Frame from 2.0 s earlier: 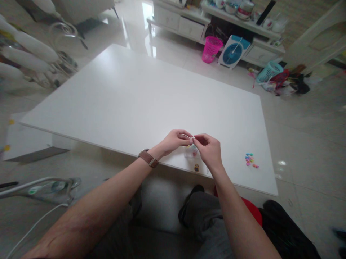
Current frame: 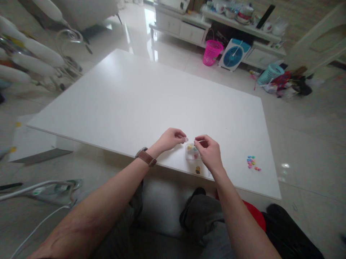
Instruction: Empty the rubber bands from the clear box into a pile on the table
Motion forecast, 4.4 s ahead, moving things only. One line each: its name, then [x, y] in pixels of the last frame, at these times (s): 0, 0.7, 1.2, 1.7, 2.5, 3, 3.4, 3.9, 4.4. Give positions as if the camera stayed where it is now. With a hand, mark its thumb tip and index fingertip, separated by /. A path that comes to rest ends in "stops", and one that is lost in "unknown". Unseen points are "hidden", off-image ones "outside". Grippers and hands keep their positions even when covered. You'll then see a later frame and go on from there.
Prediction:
pale pink rubber bands: [187, 140] [167, 133] [166, 133] hidden hidden hidden hidden hidden [165, 132]
left hand: [186, 141]/[187, 139] [165, 131]/[167, 129] [165, 133]/[166, 133] [167, 133]/[170, 130] [177, 140]/[181, 139] stops
right hand: [194, 141]/[194, 141] [194, 145]/[193, 144] [198, 146]/[195, 145] [195, 149]/[192, 150] [194, 148]/[191, 147] [197, 145]/[193, 144] [196, 150]/[191, 147] [194, 147]/[190, 148] [182, 169]/[184, 173]

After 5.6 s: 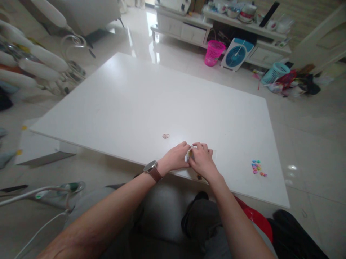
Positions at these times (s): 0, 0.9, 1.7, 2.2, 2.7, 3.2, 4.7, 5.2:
yellow rubber bands: [190, 151] hidden [192, 153] [193, 149] [193, 146] [192, 146] [162, 141] [161, 142]
left hand: [190, 163]/[190, 154] [190, 164]/[190, 155] [190, 167]/[191, 155] [191, 154]/[193, 148] [194, 147]/[193, 146] [194, 147]/[193, 147] [159, 140]/[161, 139] [157, 139]/[159, 140]
right hand: [192, 156]/[190, 154] [195, 158]/[190, 156] [194, 158]/[190, 156] [192, 150]/[193, 152] [191, 148]/[193, 149] [191, 147]/[192, 149] [195, 147]/[194, 149] [195, 147]/[193, 150]

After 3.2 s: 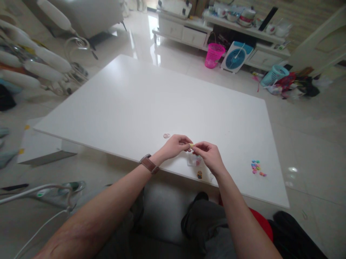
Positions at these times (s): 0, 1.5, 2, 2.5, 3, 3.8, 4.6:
yellow rubber bands: [192, 145] [163, 141] [162, 142] [162, 142] [162, 142] [162, 139] hidden
left hand: [194, 147]/[193, 146] [160, 140]/[162, 139] [158, 139]/[160, 140] [157, 139]/[159, 139] [162, 143]/[162, 139] [163, 142]/[161, 136] [169, 137]/[170, 137]
right hand: [191, 147]/[192, 148] [195, 146]/[194, 149] [195, 147]/[193, 150] [195, 149]/[193, 152] [194, 148]/[192, 151] [206, 149]/[203, 150] [200, 156]/[197, 157]

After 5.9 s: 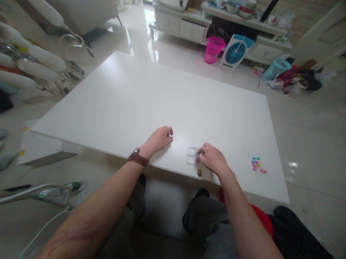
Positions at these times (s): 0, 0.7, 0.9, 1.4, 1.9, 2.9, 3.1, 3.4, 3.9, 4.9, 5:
light blue-green rubber bands: [198, 153] [198, 153] [198, 153] hidden hidden hidden [199, 154] [201, 151] [197, 147] [191, 145] [192, 143]
left hand: [170, 137]/[172, 137] [170, 138]/[172, 137] [170, 138]/[172, 138] [170, 139]/[173, 138] [170, 138]/[173, 138] [171, 139]/[173, 138] [171, 139]/[173, 138] [171, 139]/[173, 139] [188, 146]/[188, 143] [194, 147]/[194, 145] [194, 146]/[194, 144]
right hand: [202, 154]/[199, 156] [199, 156]/[199, 155] [199, 156]/[199, 156] [200, 158]/[199, 157] [200, 157]/[198, 156] [198, 158]/[198, 157] [198, 157]/[200, 157] [201, 154]/[202, 155] [193, 150]/[197, 150] [191, 147]/[190, 148] [191, 146]/[190, 147]

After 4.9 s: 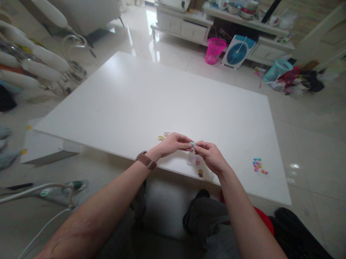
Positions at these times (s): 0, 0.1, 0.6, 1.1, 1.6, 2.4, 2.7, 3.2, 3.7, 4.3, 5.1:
light blue-green rubber bands: [192, 145] [193, 143] [189, 141] [164, 144] [159, 144] stops
left hand: [195, 147]/[195, 145] [195, 146]/[195, 144] [191, 142]/[190, 142] [163, 146]/[160, 148] [159, 143]/[158, 142] [167, 133]/[163, 134] [169, 134]/[165, 134] [170, 133]/[166, 135] stops
right hand: [193, 147]/[191, 148] [192, 146]/[191, 147] [192, 146]/[196, 145] [193, 146]/[195, 146] [193, 146]/[195, 146] [200, 161]/[200, 161] [199, 162]/[198, 162] [200, 162]/[198, 163] [200, 165]/[197, 166] [200, 167]/[197, 166] [203, 169]/[198, 168]

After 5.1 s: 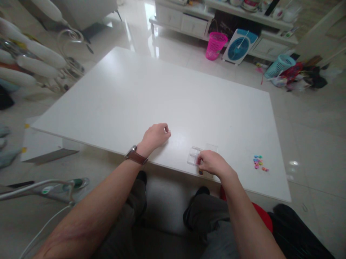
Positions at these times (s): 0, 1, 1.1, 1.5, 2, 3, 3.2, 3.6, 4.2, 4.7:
bright pink rubber bands: [198, 162] [198, 158] [195, 156] [193, 148] [193, 145] [192, 141] [192, 141] [191, 141] [174, 126] [175, 140]
left hand: [170, 132]/[168, 134] [174, 135]/[173, 135] [181, 142]/[182, 140] [196, 150]/[195, 148] [195, 145]/[193, 146] [195, 142]/[195, 144] [195, 142]/[194, 143] [193, 142]/[193, 142] [175, 127]/[176, 129] [175, 139]/[174, 139]
right hand: [203, 166]/[198, 166] [197, 161]/[199, 162] [193, 159]/[197, 159] [189, 152]/[196, 152] [188, 148]/[193, 149] [190, 143]/[192, 146] [191, 142]/[191, 146] [190, 142]/[191, 144] [193, 141]/[195, 142] [192, 142]/[194, 144]

